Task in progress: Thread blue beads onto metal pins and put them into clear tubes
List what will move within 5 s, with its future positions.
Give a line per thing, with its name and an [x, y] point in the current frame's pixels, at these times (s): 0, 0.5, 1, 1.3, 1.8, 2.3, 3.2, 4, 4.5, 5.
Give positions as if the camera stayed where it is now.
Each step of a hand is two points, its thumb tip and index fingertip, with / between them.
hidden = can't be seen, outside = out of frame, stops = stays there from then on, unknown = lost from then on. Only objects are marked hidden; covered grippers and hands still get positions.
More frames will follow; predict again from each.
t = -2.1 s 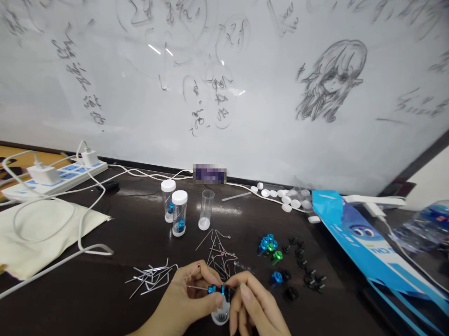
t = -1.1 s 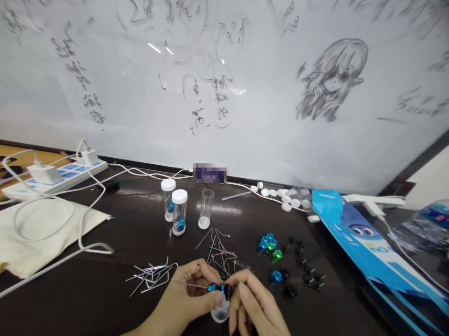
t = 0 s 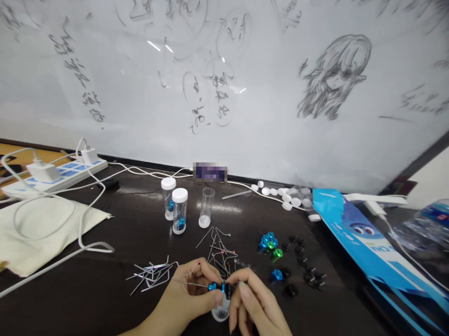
right hand: [240, 281]/[226, 285] [240, 282]/[226, 291] [240, 280]/[225, 287] [240, 279]/[225, 286] [240, 280]/[226, 286] [239, 282]/[225, 292] [239, 280]/[225, 290] [238, 280]/[225, 291] [238, 281]/[225, 296] [237, 282]/[226, 307]

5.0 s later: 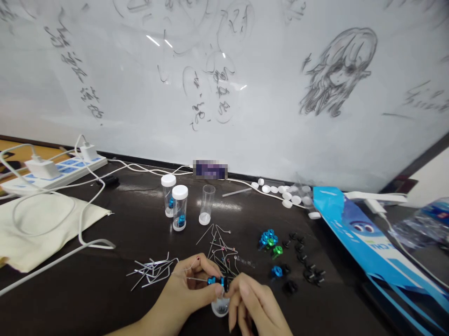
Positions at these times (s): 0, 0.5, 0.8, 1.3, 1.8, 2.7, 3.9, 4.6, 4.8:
right hand: [237, 279]/[226, 303] [238, 278]/[224, 287] [237, 280]/[226, 302] [238, 281]/[226, 307] [241, 280]/[227, 293] [242, 280]/[222, 284] [240, 278]/[220, 283] [239, 275]/[223, 283] [231, 287]/[225, 292]

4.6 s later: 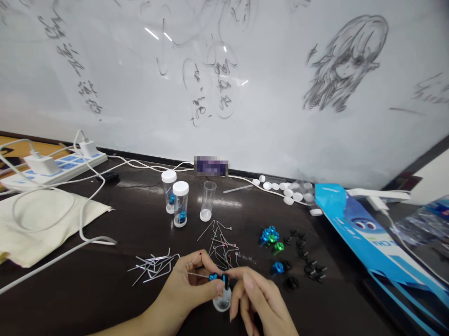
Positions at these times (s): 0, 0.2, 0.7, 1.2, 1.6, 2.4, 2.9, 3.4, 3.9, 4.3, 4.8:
metal pin with blue and black beads: [217, 278] [218, 280] [219, 283] [218, 281] [218, 280] [218, 281] [218, 280] [217, 280] [218, 282] [222, 298] [220, 292]
left hand: [228, 285]/[217, 279] [228, 287]/[219, 281] [229, 295]/[219, 284] [228, 289]/[218, 281] [229, 289]/[219, 281] [229, 290]/[217, 282] [228, 288]/[217, 281] [228, 288]/[217, 280] [229, 291]/[218, 283] [233, 312]/[221, 298] [231, 306]/[220, 294]
right hand: [241, 272]/[225, 279] [232, 284]/[227, 288] [226, 286]/[229, 303] [237, 275]/[227, 286] [239, 273]/[226, 282] [236, 275]/[226, 292] [236, 275]/[226, 293] [243, 279]/[225, 285] [239, 280]/[223, 279] [229, 293]/[235, 320] [229, 293]/[233, 309]

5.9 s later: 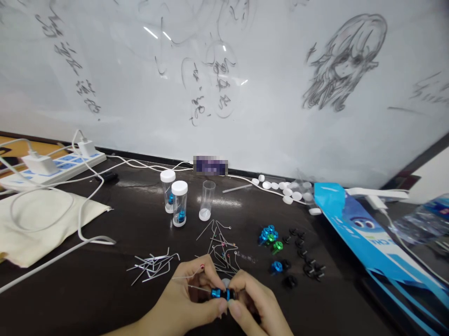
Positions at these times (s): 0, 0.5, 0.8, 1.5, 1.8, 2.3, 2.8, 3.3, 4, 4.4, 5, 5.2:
metal pin with blue and black beads: [220, 293] [220, 298] [221, 298] [222, 298] [218, 291] [218, 307] [221, 309] [217, 296] [218, 295] [217, 297] [221, 306] [217, 300]
left hand: [229, 308]/[219, 296] [228, 315]/[220, 301] [230, 313]/[220, 300] [233, 311]/[222, 299] [232, 302]/[220, 294] [235, 326]/[221, 310] [235, 325]/[222, 310] [230, 307]/[220, 296] [231, 311]/[223, 300] [230, 311]/[221, 299] [232, 320]/[221, 305] [231, 315]/[220, 303]
right hand: [229, 303]/[228, 308] [229, 311]/[230, 309] [240, 303]/[232, 317] [232, 298]/[234, 326] [228, 298]/[228, 300] [232, 305]/[231, 326] [235, 294]/[238, 333] [231, 290]/[230, 316] [230, 296]/[230, 321] [229, 297]/[230, 323] [234, 297]/[232, 332] [229, 304]/[227, 317]

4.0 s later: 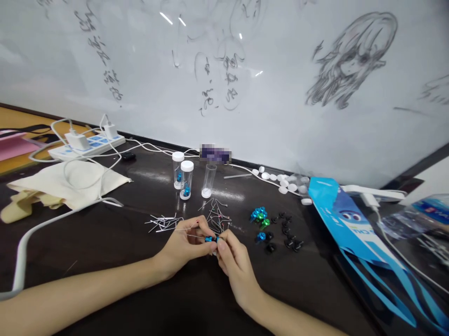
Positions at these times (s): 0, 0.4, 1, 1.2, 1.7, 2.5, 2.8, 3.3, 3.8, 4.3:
right hand: [219, 240]/[218, 257] [219, 240]/[218, 258] [222, 240]/[219, 262] [218, 244]/[216, 254] [220, 243]/[216, 254] [218, 242]/[216, 253] [221, 241]/[220, 269] [221, 241]/[219, 270] [222, 240]/[216, 257] [219, 242]/[214, 251]

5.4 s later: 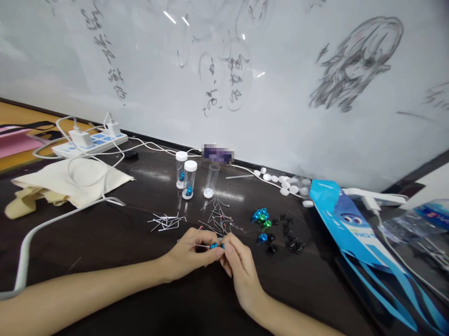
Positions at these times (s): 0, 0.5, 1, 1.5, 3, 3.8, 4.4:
metal pin with blue and black beads: [216, 245] [215, 244] [215, 245] [214, 245] [215, 242] [215, 245] [214, 235]
left hand: [223, 250]/[217, 264] [224, 248]/[215, 263] [224, 249]/[214, 259] [224, 251]/[215, 259] [224, 246]/[216, 254] [226, 251]/[216, 258] [222, 239]/[214, 248]
right hand: [225, 242]/[223, 263] [225, 240]/[223, 259] [225, 243]/[222, 254] [224, 244]/[222, 259] [223, 244]/[223, 252] [228, 242]/[225, 258] [237, 240]/[224, 239]

